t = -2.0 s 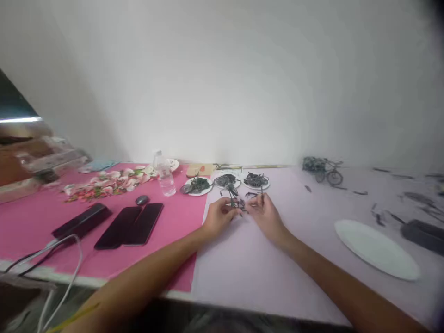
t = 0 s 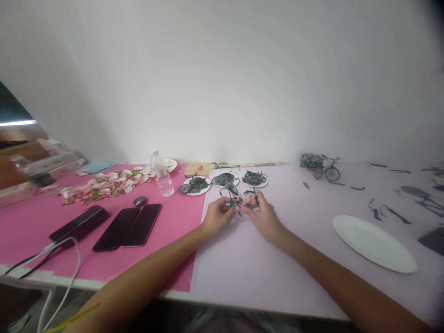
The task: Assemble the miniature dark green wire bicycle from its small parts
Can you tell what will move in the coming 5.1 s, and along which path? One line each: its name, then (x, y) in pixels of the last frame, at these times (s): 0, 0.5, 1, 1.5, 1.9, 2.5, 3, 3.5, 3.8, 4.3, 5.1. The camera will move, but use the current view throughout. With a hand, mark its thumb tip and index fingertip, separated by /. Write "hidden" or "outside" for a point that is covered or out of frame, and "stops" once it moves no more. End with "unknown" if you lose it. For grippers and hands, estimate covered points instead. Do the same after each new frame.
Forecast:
right hand: (244, 206)/(255, 206) (243, 206)/(255, 208) (247, 200)/(248, 209) (245, 203)/(245, 207) (244, 203)/(245, 208) (245, 202)/(249, 212) (245, 205)/(248, 207) (245, 204)/(250, 211) (245, 206)/(247, 206) (244, 205)/(250, 211) (246, 204)/(251, 210)

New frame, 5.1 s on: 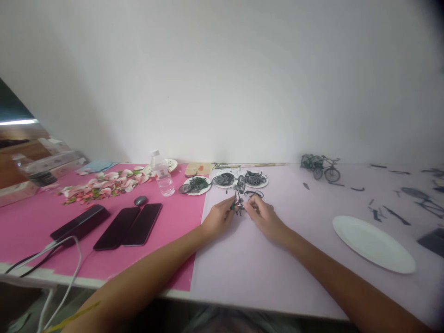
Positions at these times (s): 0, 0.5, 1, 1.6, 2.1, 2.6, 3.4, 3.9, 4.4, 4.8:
left hand: (236, 208)/(240, 204) (236, 207)/(239, 203) (237, 210)/(241, 203) (234, 200)/(234, 197) (234, 201)/(233, 199) (235, 202)/(233, 199) stops

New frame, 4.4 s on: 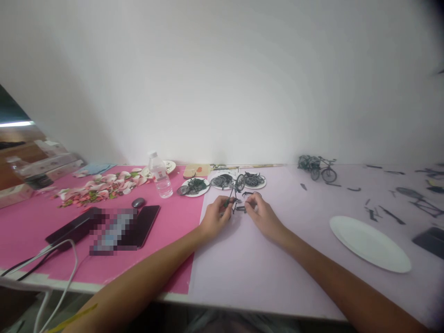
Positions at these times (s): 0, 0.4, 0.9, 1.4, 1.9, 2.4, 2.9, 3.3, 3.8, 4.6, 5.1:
right hand: (246, 203)/(248, 204) (247, 199)/(252, 210) (247, 201)/(249, 203) (248, 198)/(254, 209) (247, 202)/(250, 204) (249, 198)/(252, 213) (247, 201)/(251, 204) (249, 198)/(253, 212) (247, 202)/(251, 206) (251, 196)/(253, 211) (261, 199)/(264, 198)

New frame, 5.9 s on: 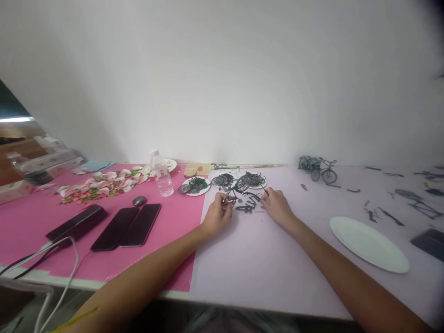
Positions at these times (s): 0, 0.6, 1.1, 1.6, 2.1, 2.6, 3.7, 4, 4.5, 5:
small thin dark screwdriver: hidden (266, 192) (255, 198) (256, 201) (254, 201) (255, 201) hidden hidden hidden hidden
left hand: (232, 204)/(228, 202) (232, 203)/(227, 199) (229, 199)/(226, 201) (234, 202)/(228, 204) (237, 204)/(229, 205) (238, 205)/(229, 205) (230, 197)/(227, 203) stops
right hand: (264, 200)/(264, 199) (269, 198)/(266, 198) (247, 203)/(256, 206) (245, 203)/(254, 206) (242, 205)/(253, 207) (242, 206)/(251, 206) (253, 195)/(253, 206) (250, 198)/(246, 196) (249, 200)/(245, 200) (248, 200)/(244, 200)

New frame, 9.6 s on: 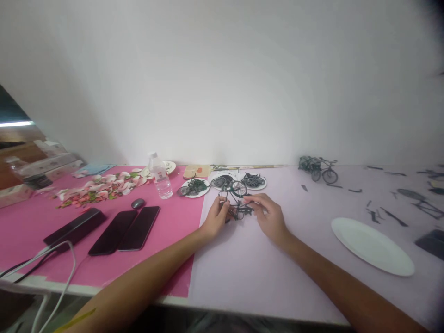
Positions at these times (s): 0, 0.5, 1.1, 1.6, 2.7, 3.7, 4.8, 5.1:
left hand: (231, 199)/(228, 203) (231, 202)/(226, 204) (233, 203)/(225, 204) (236, 207)/(225, 204) (235, 206)/(223, 204) (235, 205)/(223, 203) (237, 207)/(226, 205) (238, 208)/(227, 205)
right hand: (252, 201)/(245, 200) (243, 205)/(242, 207) (241, 211)/(240, 208) (243, 208)/(245, 210) stops

